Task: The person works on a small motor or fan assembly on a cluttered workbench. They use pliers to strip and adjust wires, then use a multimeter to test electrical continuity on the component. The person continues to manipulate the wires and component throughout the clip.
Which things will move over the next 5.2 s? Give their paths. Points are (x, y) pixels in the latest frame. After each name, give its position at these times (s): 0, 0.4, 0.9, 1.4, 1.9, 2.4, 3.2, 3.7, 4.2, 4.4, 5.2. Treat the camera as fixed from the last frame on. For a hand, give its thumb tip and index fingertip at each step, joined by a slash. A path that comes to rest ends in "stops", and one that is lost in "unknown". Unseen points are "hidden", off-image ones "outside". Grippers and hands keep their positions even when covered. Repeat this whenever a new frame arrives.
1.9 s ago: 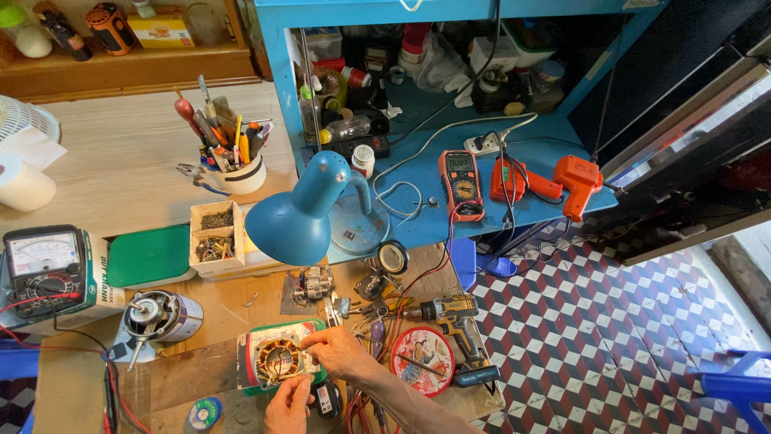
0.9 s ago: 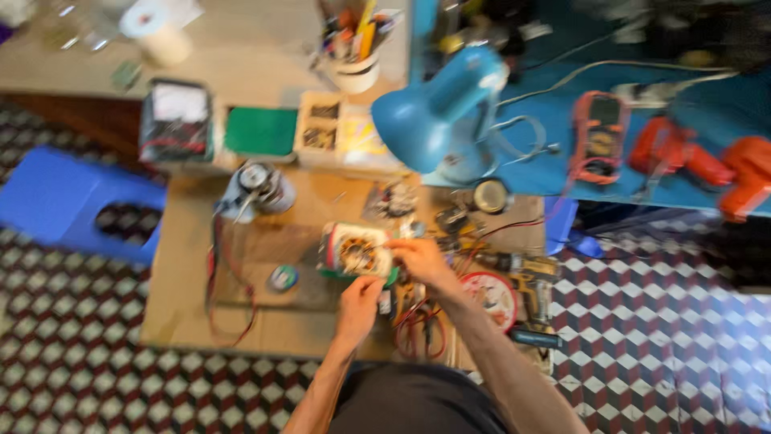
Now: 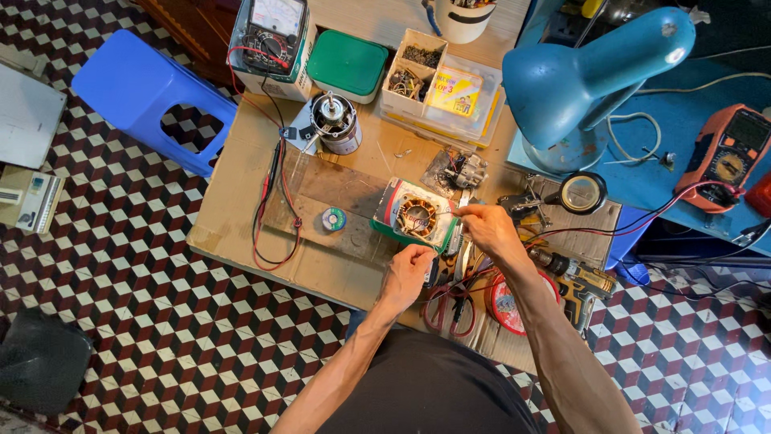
copper-wound motor stator with lead wires: (417, 217) (417, 216) (417, 219) (408, 217) (400, 215) (402, 213) (402, 213) (401, 216) (405, 213) (412, 207) (406, 213)
red multimeter probe: (441, 309) (441, 309) (441, 309) (441, 309) (441, 309) (437, 297) (442, 294) (479, 265) (455, 232) (457, 233) (466, 260)
black multimeter probe: (458, 309) (458, 309) (458, 309) (458, 309) (458, 309) (405, 302) (434, 283) (472, 259) (447, 227) (450, 227) (459, 253)
left hand: (430, 254)/(430, 259) (430, 254)/(430, 257) (428, 256)/(430, 260) (424, 253)/(425, 258) (419, 253)/(420, 257) (409, 264)/(417, 273) (400, 259)/(402, 249) (383, 248)/(378, 183) (374, 220)/(409, 188) (377, 219)/(399, 175) (379, 242)/(392, 167)
right hand: (468, 216)/(457, 212) (460, 247)/(446, 245) (454, 248)/(440, 243) (446, 253)/(436, 244) (461, 275)/(455, 263) (438, 291)/(447, 272) (422, 300)/(427, 291) (450, 253)/(454, 255) (437, 221)/(440, 218) (440, 217)/(444, 218) (441, 249)/(443, 239)

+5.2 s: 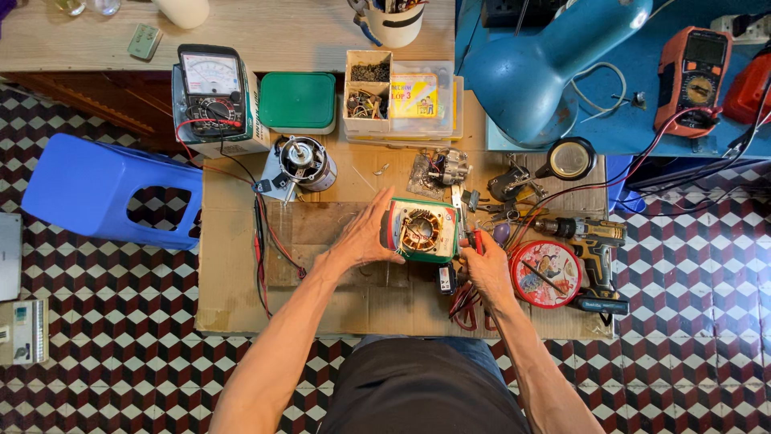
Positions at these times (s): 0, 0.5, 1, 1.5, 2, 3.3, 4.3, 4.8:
red multimeter probe: (478, 244) (473, 249) (476, 244) (501, 271) (461, 265) (467, 264) (458, 283) (422, 289)
black multimeter probe: (471, 241) (465, 248) (468, 244) (492, 270) (453, 267) (458, 287) (449, 310) (411, 313)
left hand: (401, 264)/(389, 186) (393, 268)/(385, 196) (411, 272)/(383, 211) (367, 268)/(349, 242) (394, 270)/(397, 263) (406, 269)/(410, 275) (401, 265)/(402, 266) (400, 264)/(403, 265)
right hand: (464, 251)/(461, 239) (459, 263)/(455, 250) (461, 255)/(458, 245) (476, 272)/(476, 263) (434, 265)/(437, 277) (445, 266)/(437, 279) (442, 288)/(435, 285) (406, 289)/(398, 291)

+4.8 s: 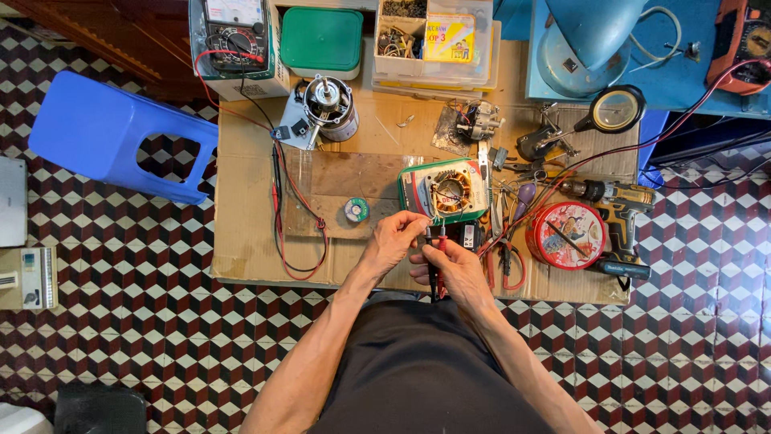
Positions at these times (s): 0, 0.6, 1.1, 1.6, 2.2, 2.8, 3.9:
red multimeter probe: (442, 250) (436, 251) (494, 235) (474, 243) (470, 230) (497, 217) (500, 241)
black multimeter probe: (432, 272) (424, 267) (411, 256) (403, 237) stops
right hand: (430, 247)/(421, 249) (426, 244)/(416, 251) (496, 235)/(497, 222) (483, 223)/(469, 208) (480, 214)/(463, 201) (477, 207)/(480, 189) (511, 213)/(486, 210)

